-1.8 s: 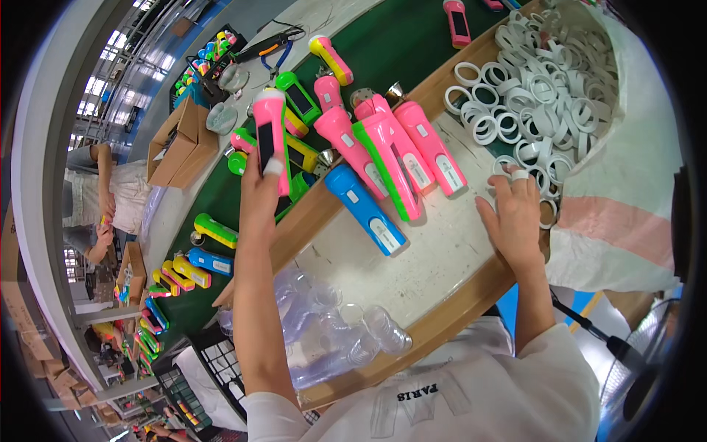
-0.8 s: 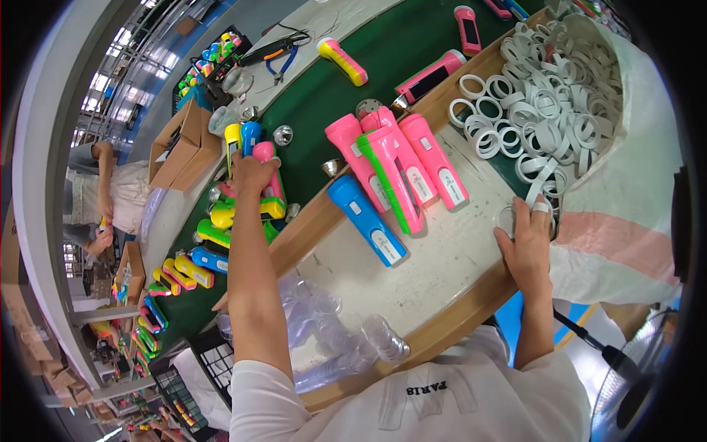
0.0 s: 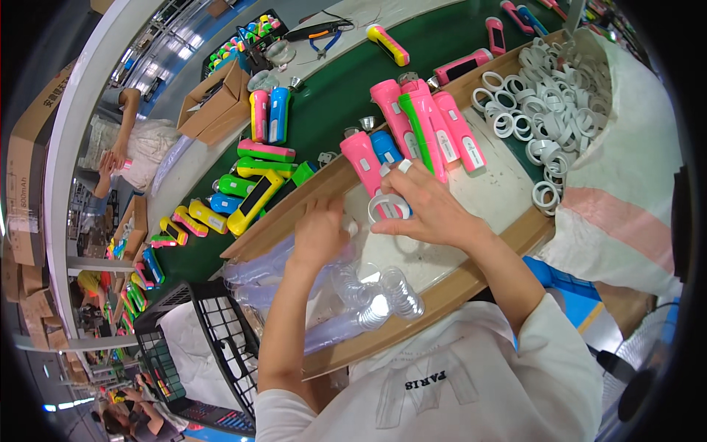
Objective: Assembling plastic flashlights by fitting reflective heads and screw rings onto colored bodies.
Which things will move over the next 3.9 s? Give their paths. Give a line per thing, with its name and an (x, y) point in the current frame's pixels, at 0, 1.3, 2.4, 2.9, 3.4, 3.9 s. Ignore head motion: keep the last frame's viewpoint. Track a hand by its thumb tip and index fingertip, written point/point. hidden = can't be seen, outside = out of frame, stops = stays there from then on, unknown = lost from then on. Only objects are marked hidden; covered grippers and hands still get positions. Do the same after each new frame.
pink and green flashlight: (363, 161) (363, 161) (360, 173) (344, 258) (331, 258) (357, 290)
white screw ring: (389, 210) (380, 216) (393, 189) (391, 196) (388, 227) (407, 260)
white screw ring: (386, 214) (382, 221) (381, 247) stops
left hand: (351, 224)/(341, 201) (366, 211)/(367, 209) (365, 199)/(340, 170) (327, 297)/(316, 252) (317, 292)/(305, 255) (339, 319)/(342, 285)
right hand: (380, 222)/(392, 191) (381, 241)/(376, 186) (394, 217)/(386, 167) (388, 220)/(382, 167) (392, 251)/(374, 202) (403, 287)/(374, 242)

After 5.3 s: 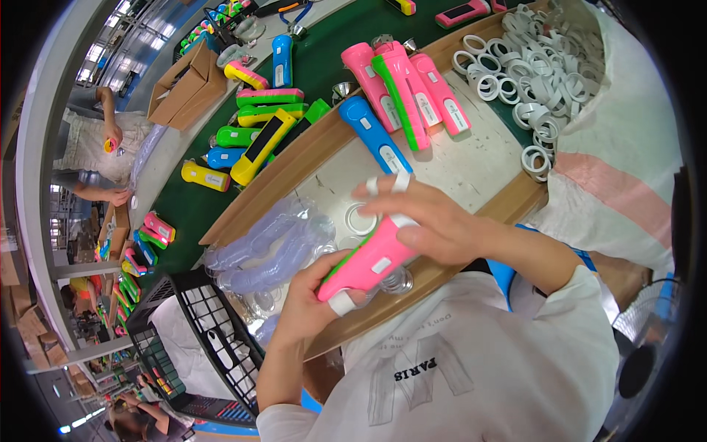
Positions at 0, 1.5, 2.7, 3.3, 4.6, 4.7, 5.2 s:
pink and green flashlight: (368, 260) (382, 235) (341, 107) (373, 22) stops
blue and pink flashlight: (374, 138) (374, 138) (374, 138) (374, 138) (373, 126) (375, 132) (331, 184)
white screw ring: (404, 218) (393, 191) (355, 55) (371, 5) stops
white screw ring: hidden hidden hidden (496, 94) (406, 173) (423, 174) (417, 171)
left hand: (368, 279)/(350, 241) (390, 259)/(374, 230) (332, 124)/(329, 124) (318, 220)/(320, 204) (382, 162)/(385, 141) (392, 160)/(392, 142) (322, 228)/(325, 211)
right hand: (393, 198)/(371, 194) (394, 195)/(380, 175) (482, 104)/(490, 88) (490, 82)/(482, 96) (431, 149)/(395, 163) (446, 149)/(414, 162) (441, 145)/(405, 157)

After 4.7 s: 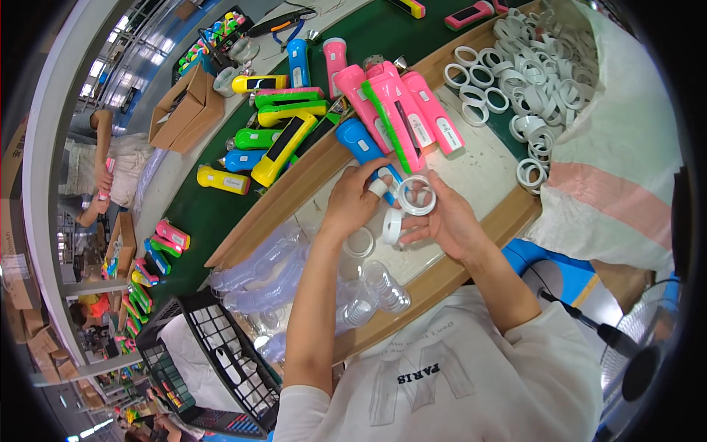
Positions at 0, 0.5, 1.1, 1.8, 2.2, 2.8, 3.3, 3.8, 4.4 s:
blue and pink flashlight: (368, 157) (323, 217) (348, 258) (347, 286) (364, 326) (373, 254) (376, 257) (370, 253) (404, 316)
white screw ring: (416, 196) (409, 195) (399, 202) (393, 230) (406, 321) (398, 223) (401, 229) (382, 212) (412, 261)
left hand: (387, 182)/(386, 164) (318, 257)/(321, 241) (341, 298)/(329, 258) (315, 327)/(328, 285) (358, 336)/(356, 290) (351, 294)/(357, 258) (357, 290)/(357, 254) (370, 281)/(358, 249) (393, 350)/(425, 316)
right hand: (438, 170)/(408, 184) (432, 168)/(397, 181) (419, 179)/(386, 181) (395, 206)/(368, 224) (407, 321)/(369, 286) (389, 204)/(374, 229) (396, 205)/(383, 219) (399, 202)/(378, 198) (433, 257)/(419, 253)

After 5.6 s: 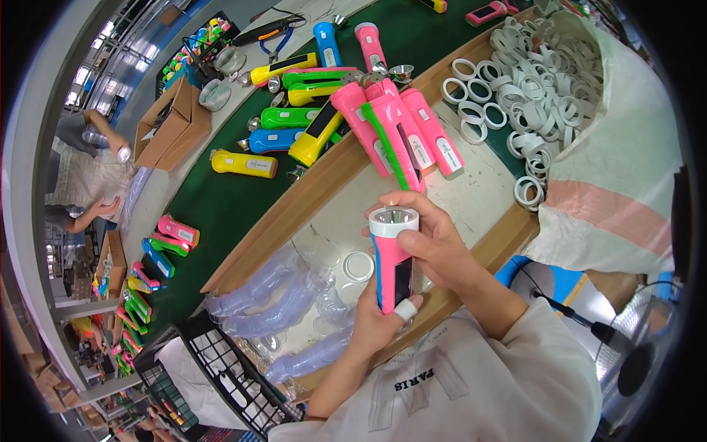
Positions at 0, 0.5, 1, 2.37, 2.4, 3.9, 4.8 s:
blue and pink flashlight: (393, 261) (402, 324) (384, 299) (399, 320) (402, 312) (440, 167) (435, 27)
white screw ring: (393, 220) (400, 279) (388, 253) (393, 285) (398, 280) (432, 101) (408, 28)
yellow and pink flashlight: (244, 165) (244, 165) (244, 165) (244, 165) (244, 165) (244, 165) (270, 119)
bunch of colorful flashlights: (298, 109) (298, 109) (298, 109) (298, 109) (298, 109) (298, 109) (327, 81)
left hand: (418, 302)/(410, 277) (365, 371)/(422, 355) (365, 327)/(405, 312) (402, 364)/(426, 327) (411, 354)/(424, 318) (397, 295)/(372, 260) (283, 130)/(263, 134)
right hand: (398, 235)/(382, 200) (435, 273)/(409, 263) (418, 251)/(391, 219) (417, 273)/(406, 269) (410, 272)/(405, 267) (424, 166)/(419, 128) (352, 79)/(347, 43)

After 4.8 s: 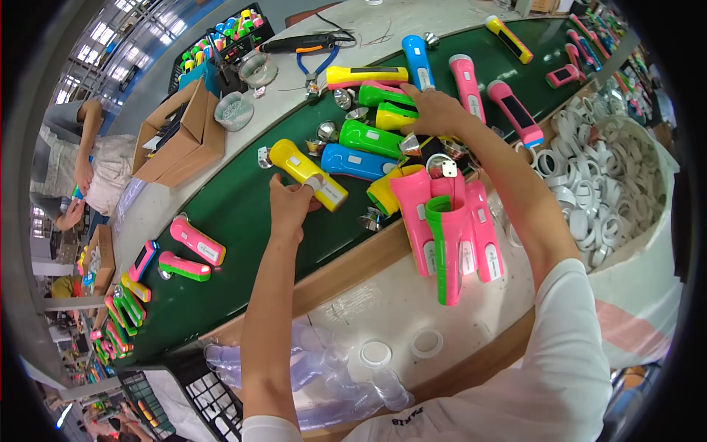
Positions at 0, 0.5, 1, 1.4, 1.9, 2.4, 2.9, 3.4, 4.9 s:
yellow and pink flashlight: (308, 175) (340, 148) (231, 151) (334, 305) (332, 291) (325, 296) (331, 296) (329, 294) (343, 291)
bunch of colorful flashlights: (378, 129) (397, 128) (317, 127) (378, 260) stops
yellow and green flashlight: (389, 192) (389, 192) (389, 192) (389, 192) (450, 162) (454, 170) (423, 174) (406, 83) (476, 206)
left hand: (316, 179)/(290, 173) (335, 150)/(345, 152) (243, 178)/(245, 148) (361, 303)/(320, 264) (342, 314)/(286, 267) (329, 324)/(290, 269) (324, 326)/(280, 272) (318, 327)/(284, 270) (348, 297)/(301, 249)
right hand: (406, 133)/(407, 85) (392, 109)/(397, 99) (286, 151)/(303, 73) (383, 229)/(384, 202) (433, 164)/(423, 164) (436, 154)/(444, 165) (451, 170)/(439, 168) (422, 106)/(425, 94) (487, 268)/(471, 213)

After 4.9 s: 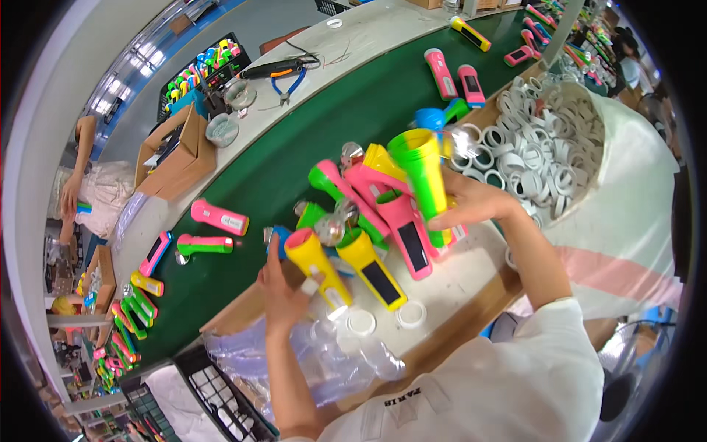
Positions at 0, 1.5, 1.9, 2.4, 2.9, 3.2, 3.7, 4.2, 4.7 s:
white screw ring: (411, 315) (411, 315) (383, 325) (386, 314) (389, 310) (385, 324) (394, 345) (399, 347) (402, 354)
yellow and pink flashlight: (317, 269) (334, 265) (334, 265) (331, 263) (307, 339) (339, 375) (337, 386) (343, 379) (350, 383)
yellow and green flashlight: (424, 182) (434, 291) stops
left hand: (323, 275)/(279, 236) (326, 312)/(321, 302) (333, 314)/(333, 307) (347, 293)/(330, 280) (332, 382)/(305, 343) (343, 417)/(320, 381) (327, 417)/(315, 393) (331, 412)/(324, 391) (338, 410)/(328, 391)
right hand: (433, 226)/(416, 186) (463, 282)/(462, 260) (385, 346)/(387, 334) (384, 341)/(393, 302) (388, 340)/(396, 294) (387, 353)/(392, 308) (403, 369)/(387, 342) (406, 371)/(388, 337) (392, 387)/(372, 354)

